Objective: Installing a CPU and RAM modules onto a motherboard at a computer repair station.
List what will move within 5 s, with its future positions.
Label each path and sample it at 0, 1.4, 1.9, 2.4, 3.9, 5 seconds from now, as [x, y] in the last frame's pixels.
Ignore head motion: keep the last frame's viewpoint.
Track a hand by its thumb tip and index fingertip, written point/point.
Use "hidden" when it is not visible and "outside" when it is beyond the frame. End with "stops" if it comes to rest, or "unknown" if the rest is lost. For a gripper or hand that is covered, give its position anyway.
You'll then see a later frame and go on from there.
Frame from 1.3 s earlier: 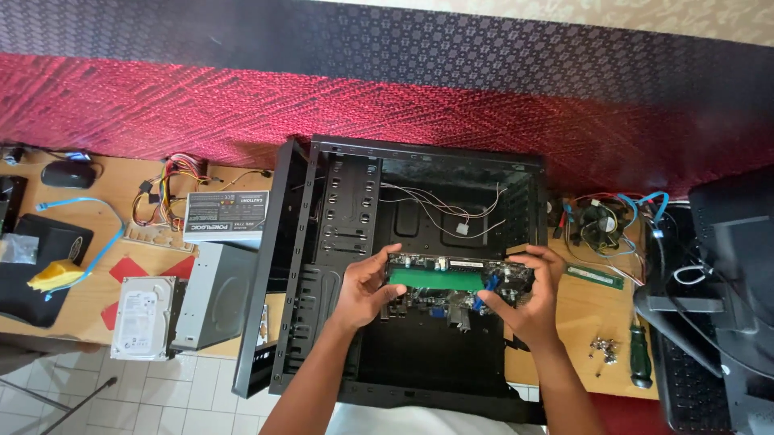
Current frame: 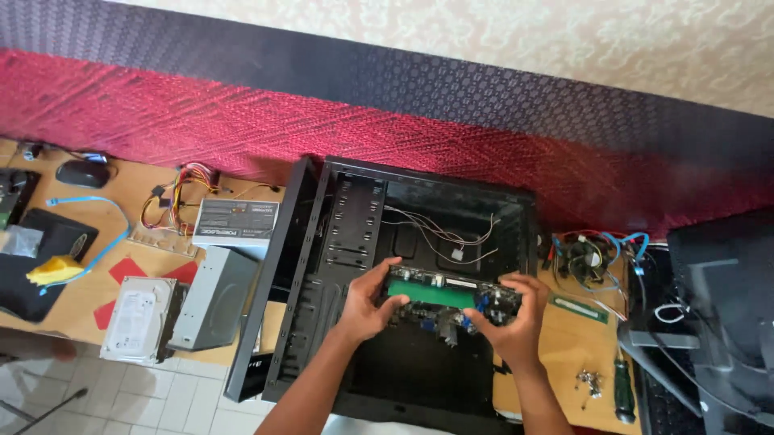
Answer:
brown MSI motherboard: [453, 308] [459, 349] [457, 346] [449, 346] [447, 352] [448, 339]
left hand: [406, 292]/[399, 255] [408, 274]/[405, 268] [398, 271]/[405, 268] [383, 275]/[403, 266] [412, 292]/[401, 279] [411, 282]/[408, 282]
right hand: [469, 307]/[503, 280] [476, 289]/[495, 287] [475, 286]/[494, 286] [484, 297]/[488, 295] [468, 304]/[490, 304] [470, 293]/[494, 304]

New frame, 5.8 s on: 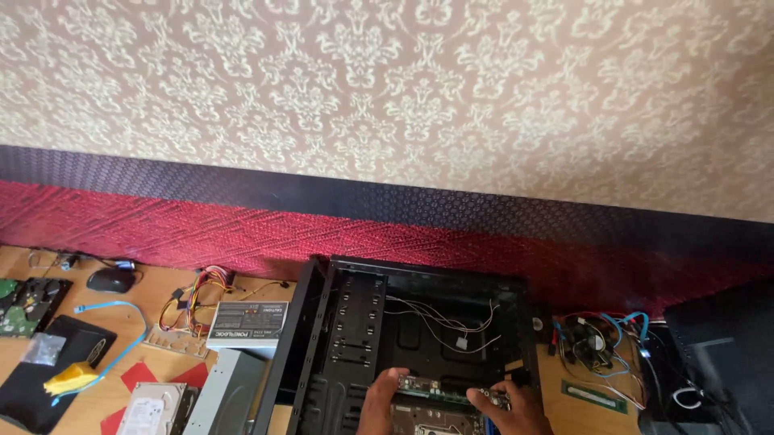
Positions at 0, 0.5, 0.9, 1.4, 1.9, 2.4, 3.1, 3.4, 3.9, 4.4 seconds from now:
brown MSI motherboard: [447, 421] [454, 432] outside [444, 426] outside outside outside outside outside [497, 413]
green RAM stick: [438, 396] [441, 394] [435, 403] [439, 397] [440, 400] [439, 402] [438, 407] [445, 423] [452, 402] [468, 430]
left hand: [395, 363]/[412, 370] [400, 368]/[409, 365] [396, 371]/[407, 371] [414, 384]/[408, 377] [418, 383]/[412, 381] [403, 383]/[408, 379] [399, 384]/[412, 387] [403, 397]/[417, 395] [421, 410]/[415, 366] outside/[425, 388]
right hand: [474, 386]/[488, 390] [475, 385]/[492, 394] [470, 389]/[489, 396] [466, 389]/[487, 394] [465, 393]/[491, 392] [472, 396]/[481, 393] [489, 406]/[503, 427] [494, 420]/[484, 421] [501, 413]/[532, 367] outside/[589, 392]

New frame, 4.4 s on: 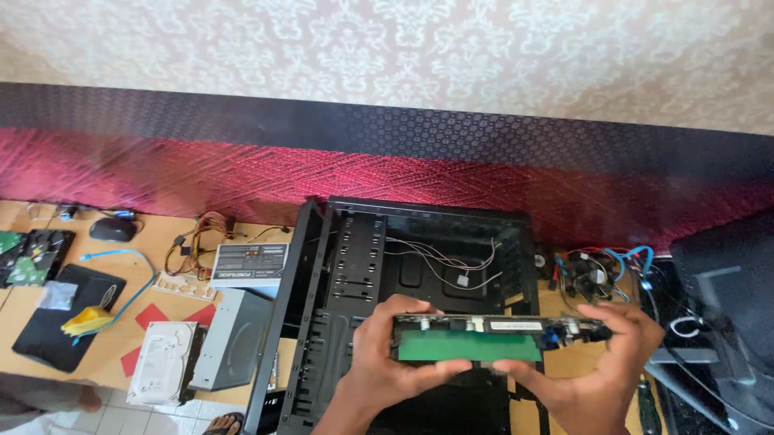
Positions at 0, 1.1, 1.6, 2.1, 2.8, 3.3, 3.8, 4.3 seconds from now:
brown MSI motherboard: [496, 330] [522, 333] [520, 329] [518, 331] [467, 363] [465, 367] [473, 381] [481, 380]
green RAM stick: [467, 347] [495, 364] [490, 359] [487, 361] [455, 343] [456, 345] [454, 324] [456, 319]
left hand: [462, 370]/[424, 308] [444, 392]/[438, 327] [444, 383]/[437, 326] [450, 380]/[441, 325] [408, 322]/[412, 312] [403, 322]/[410, 311] [403, 305]/[417, 296] [403, 307]/[421, 289]
right hand: [502, 366]/[589, 308] [552, 388]/[652, 338] [551, 383]/[648, 342] [541, 382]/[629, 342] [497, 337]/[516, 325] [507, 335]/[515, 327] [510, 333]/[521, 318] [524, 328]/[521, 304]

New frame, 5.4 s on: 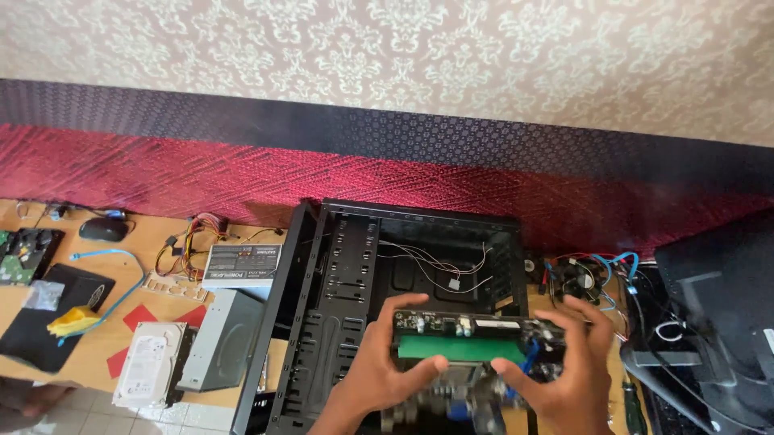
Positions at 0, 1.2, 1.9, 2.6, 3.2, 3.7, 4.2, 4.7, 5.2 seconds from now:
brown MSI motherboard: [469, 369] [455, 369] [453, 363] [482, 336] [490, 345] [496, 347] [498, 355] [492, 349] [484, 382]
green RAM stick: [460, 349] [440, 357] [449, 357] [464, 353] [474, 363] [471, 367] [474, 379] [469, 365] [462, 327]
left hand: [440, 356]/[425, 297] [422, 363]/[403, 323] [440, 360]/[419, 326] [425, 368]/[422, 313] [438, 383]/[434, 330] [401, 384]/[424, 332] [399, 358]/[437, 340] [390, 340]/[426, 328] [409, 311]/[418, 302]
right hand: [497, 362]/[536, 316] [479, 362]/[518, 288] [472, 365]/[494, 294] [518, 366]/[567, 303] [524, 378]/[578, 315] [558, 361]/[583, 324] [556, 371]/[590, 334] [549, 361]/[580, 317] [522, 333]/[518, 307]

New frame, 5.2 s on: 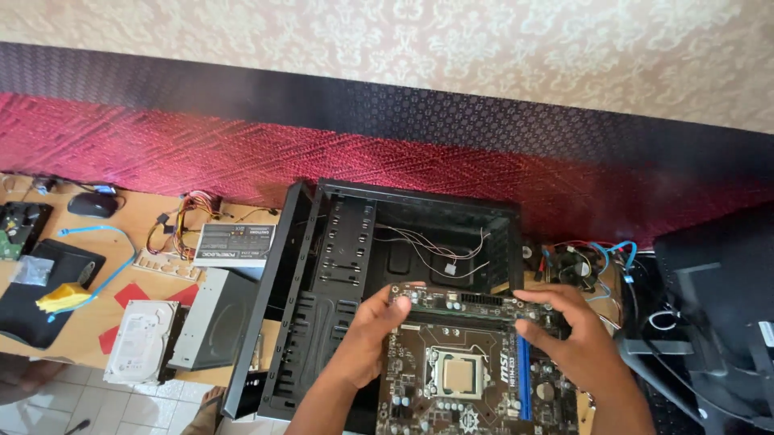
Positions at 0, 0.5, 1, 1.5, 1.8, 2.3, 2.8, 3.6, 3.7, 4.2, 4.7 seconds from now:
brown MSI motherboard: [476, 369] [466, 363] [461, 360] [464, 361] [461, 358] [465, 357] [460, 359] [468, 365] [470, 364] [459, 381] [446, 375]
green RAM stick: [457, 313] [440, 306] [440, 306] [443, 310] [439, 304] [437, 301] [434, 306] [443, 309] [444, 310] [442, 327] [418, 319]
green RAM stick: [616, 336] [616, 336] [616, 336] [616, 336] [616, 336] [616, 336] [616, 336] [616, 336] [616, 336] [616, 336] [574, 311]
left hand: [404, 296]/[413, 287] [387, 290]/[405, 287] [389, 291]/[408, 286] [396, 290]/[416, 284] [385, 287]/[408, 281] [386, 285]/[408, 281] [384, 288]/[398, 280] [382, 297]/[406, 273] [383, 298]/[404, 271] [405, 314]/[411, 307] [387, 319]/[385, 307]
right hand: [517, 321]/[514, 294] [499, 320]/[496, 284] [496, 324]/[494, 287] [495, 326]/[491, 314] [495, 320]/[486, 305] [548, 254]/[608, 241] [496, 272]/[596, 198] [506, 315]/[514, 284] [507, 314]/[514, 283] [487, 329]/[493, 316] [578, 322]/[571, 305]

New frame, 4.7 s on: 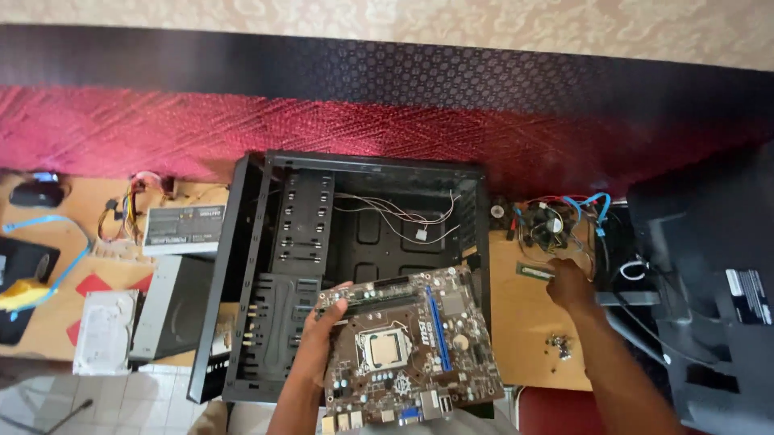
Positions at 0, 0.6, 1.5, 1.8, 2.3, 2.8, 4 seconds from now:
brown MSI motherboard: [409, 350] [413, 337] [403, 334] [403, 341] [393, 355] [393, 362] [416, 354]
green RAM stick: [380, 297] [381, 292] [383, 280] [389, 283] [381, 302] [371, 315] [392, 291]
green RAM stick: [542, 274] [537, 279] [524, 267] [479, 283] [530, 304] [475, 303] [490, 298]
left hand: [345, 301]/[347, 287] [339, 305]/[313, 311] [341, 276]/[329, 274] [348, 284]/[343, 274] [340, 293]/[353, 271] [333, 316]/[351, 278] [344, 291]/[349, 282]
right hand: [554, 279]/[547, 262] [554, 288]/[540, 266] [528, 272]/[512, 242] [489, 289]/[514, 245] [525, 295]/[535, 287] [466, 317]/[476, 281] [494, 316]/[489, 297]

